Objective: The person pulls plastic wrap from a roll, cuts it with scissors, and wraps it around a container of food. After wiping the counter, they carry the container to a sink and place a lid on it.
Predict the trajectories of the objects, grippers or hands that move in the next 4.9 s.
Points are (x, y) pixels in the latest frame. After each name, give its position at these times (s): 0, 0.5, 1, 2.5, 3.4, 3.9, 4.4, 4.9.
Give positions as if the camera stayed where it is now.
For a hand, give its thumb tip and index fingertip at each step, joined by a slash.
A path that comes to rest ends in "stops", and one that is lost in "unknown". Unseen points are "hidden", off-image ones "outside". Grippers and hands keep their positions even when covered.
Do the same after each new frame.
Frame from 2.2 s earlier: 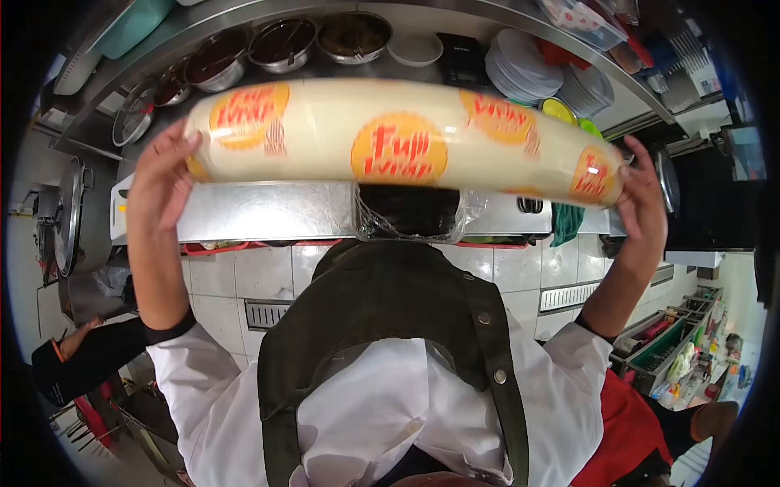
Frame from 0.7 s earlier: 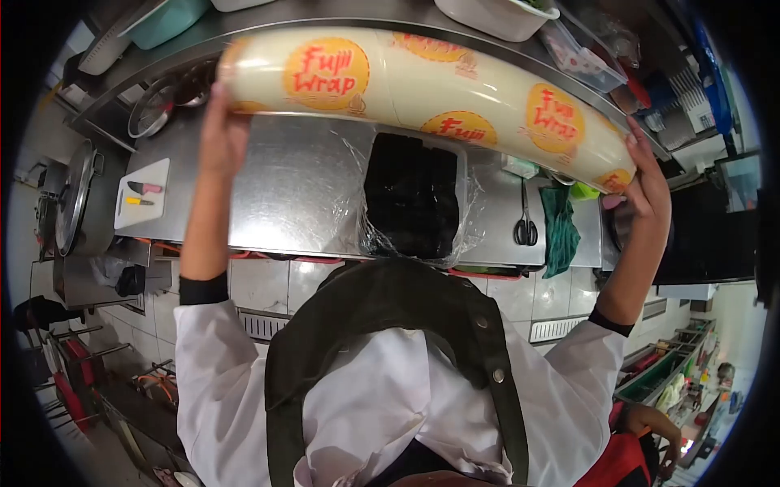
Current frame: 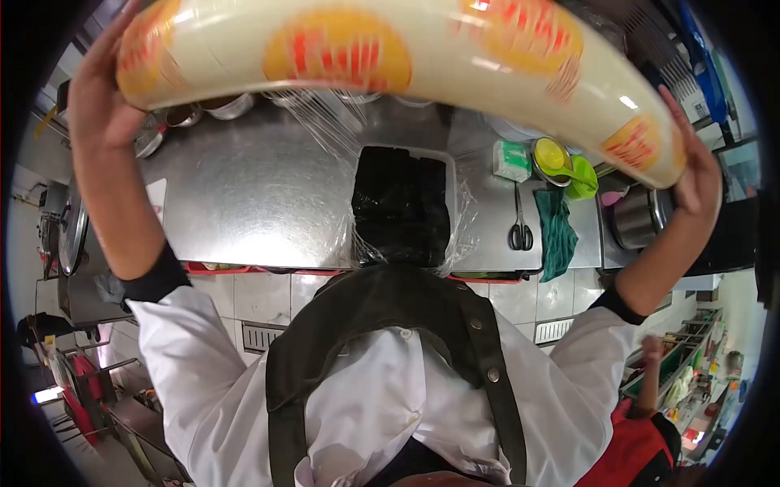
roll of plastic wrap: (408, 46) (398, 147) (403, 357) (390, 286) (391, 297) (390, 299) stops
black-handled scissors: (519, 222) (519, 222) (519, 222) (519, 222) (519, 223) (499, 299) (514, 319) (451, 300)
left hand: (127, 9)/outside (80, 147)/(118, 114) (200, 357)/(219, 331) (318, 268)/(314, 273) (324, 275)/(324, 276) (325, 275)/(325, 275) (327, 277)/(326, 277) (324, 280)/(322, 289)
right hand: (687, 130)/(663, 95) (700, 226)/(685, 160) (589, 351)/(600, 295) (450, 299)/(460, 294) (520, 241)/(530, 233) (501, 324)/(497, 314) (502, 344)/(507, 334) (467, 322)/(473, 299)

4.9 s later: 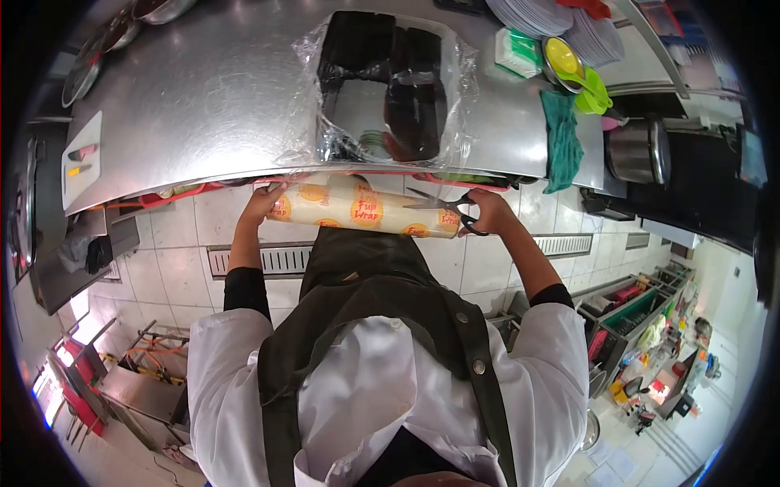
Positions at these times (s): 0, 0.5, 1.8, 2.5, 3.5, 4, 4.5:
roll of plastic wrap: (363, 209) (356, 212) (246, 251) (102, 66) outside stops
black-handled scissors: (448, 206) (367, 198) (357, 215) hidden (498, 114) (502, 120) (502, 120)
sheet of clear plastic wrap: (385, 97) (385, 97) (385, 97) (385, 97) (385, 97) (359, 101) (343, 103)
left hand: (284, 185)/(282, 198) (288, 183)/(283, 199) (227, 295)/(191, 293) unknown
right hand: (463, 234)/(470, 205) (375, 228)/(384, 197) (364, 236)/(372, 227) (444, 265)/(450, 276) (498, 109)/(512, 99) (302, 56)/(294, 48) (278, 163)/(272, 153)

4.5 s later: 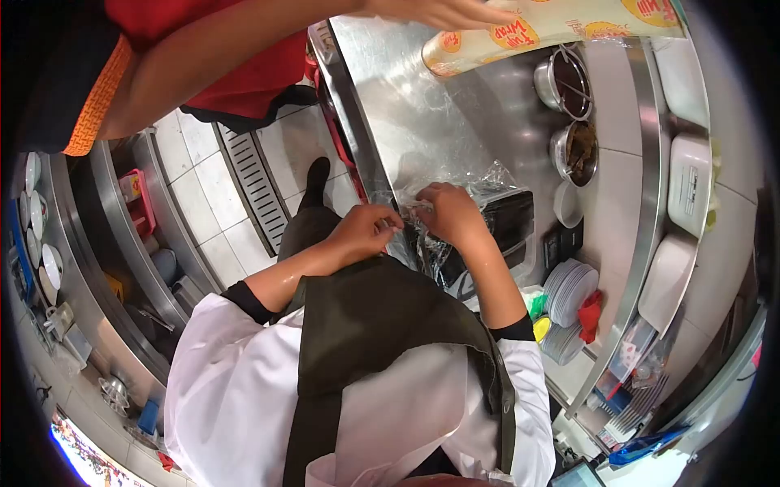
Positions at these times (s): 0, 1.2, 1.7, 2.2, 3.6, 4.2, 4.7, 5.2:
clear container of dark food: (481, 240) (481, 240) (481, 240) (474, 242) (477, 242) (471, 247) (467, 247) (464, 249)
sheet of clear plastic wrap: (466, 229) (471, 234) (470, 231) (476, 247) (475, 247) (469, 252) (461, 247) (470, 249)
left hand: (391, 231)/(396, 225) (354, 205)/(354, 201) (408, 228)/(406, 213) (439, 235)/(430, 217) (421, 215)/(438, 244) (423, 235)/(435, 248) (419, 268)/(420, 262) (427, 200)/(414, 191)
right hand: (421, 213)/(425, 201) (489, 225)/(498, 223) (498, 300)/(496, 313) (454, 310)/(442, 319) (460, 307)/(448, 315) (459, 315)/(450, 326) (457, 313)/(448, 324) (522, 243)/(526, 237)

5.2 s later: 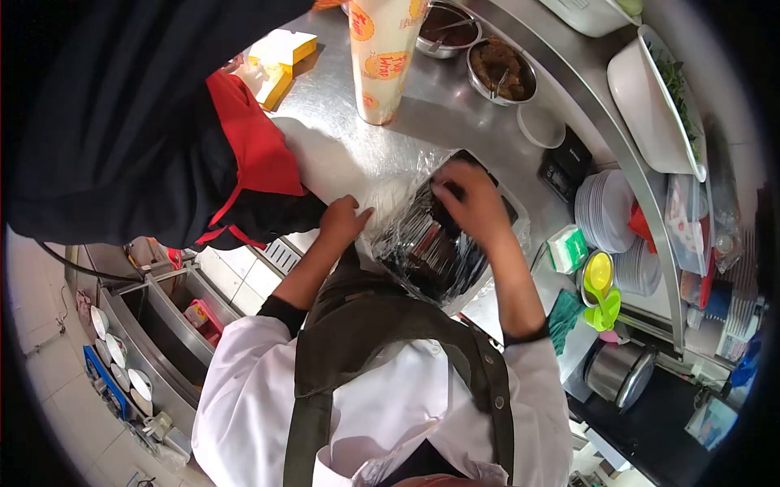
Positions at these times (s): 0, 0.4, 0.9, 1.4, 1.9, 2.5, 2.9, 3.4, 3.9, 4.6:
sheet of clear plastic wrap: (433, 229) (418, 217) (418, 221) (418, 223) (417, 215) (434, 219) (442, 234) (484, 248) (472, 263) (479, 263)
left hand: (365, 211)/(353, 210) (362, 204)/(358, 208) (353, 198)/(353, 203) (353, 200)/(353, 203) (357, 211)/(353, 213) (376, 253)/(380, 246) (405, 219)/(409, 205) (434, 282)/(456, 257) (528, 253)/(536, 242) (542, 231)/(540, 236)
right hand: (441, 192)/(446, 183) (430, 141)/(425, 139) (412, 160)/(410, 159) (420, 166)/(417, 164) (429, 143)/(427, 141) (474, 167)/(472, 168) (484, 178)/(471, 164) (542, 245)/(545, 237) (483, 290)/(481, 299) (495, 309)/(493, 314)

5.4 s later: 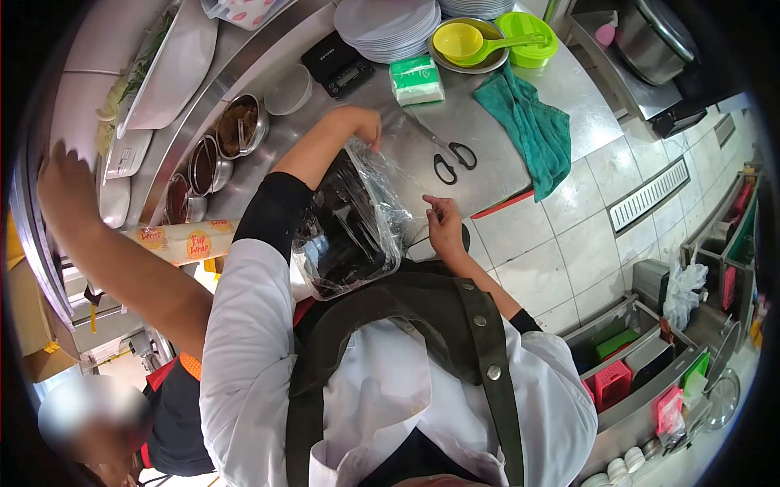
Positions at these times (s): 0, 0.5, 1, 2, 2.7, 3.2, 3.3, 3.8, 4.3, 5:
sheet of clear plastic wrap: (363, 217) (362, 218) (362, 216) (352, 222) (345, 226) (345, 223) (343, 227) (340, 222) (340, 237) (333, 224)
left hand: (365, 143)/(373, 146) (369, 159)/(382, 142) (359, 155)/(380, 140) (359, 147)/(358, 142) (339, 148)/(337, 147) (340, 148)/(338, 148) (337, 149)/(336, 148) (335, 156)/(337, 148) (350, 147)/(354, 134) (247, 194)/(255, 185)
right hand: (430, 213)/(426, 199) (418, 212)/(430, 199) (403, 223)/(420, 198) (407, 220)/(407, 217) (395, 225)/(402, 218) (392, 230)/(399, 230) (386, 241)/(392, 242) (380, 264)/(378, 258) (355, 231)/(356, 192) (392, 198)/(386, 183)

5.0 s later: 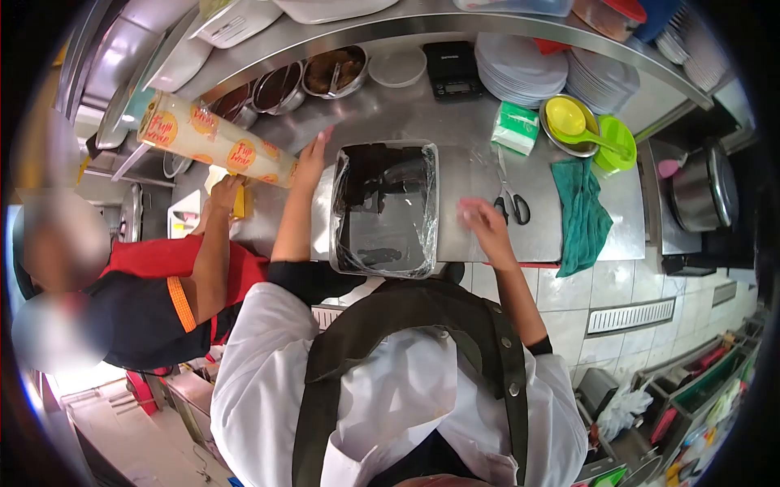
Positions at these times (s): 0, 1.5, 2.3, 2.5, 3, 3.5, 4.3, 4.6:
black-handled scissors: (507, 192) (503, 190) (497, 183) (491, 159) (509, 66) (440, 3) outside outside
left hand: (326, 136)/(332, 131) (358, 165)/(340, 145) (326, 236)/(351, 234) (328, 242)/(351, 240) (327, 246)/(350, 248) (304, 249)/(320, 243) (263, 237)/(274, 233) unknown
right hand: (462, 216)/(460, 200) (473, 216)/(492, 198) (474, 204)/(496, 189) (465, 183)/(489, 160) (449, 82)/(466, 53) (380, 0)/outside (417, 65)/(440, 17) unknown

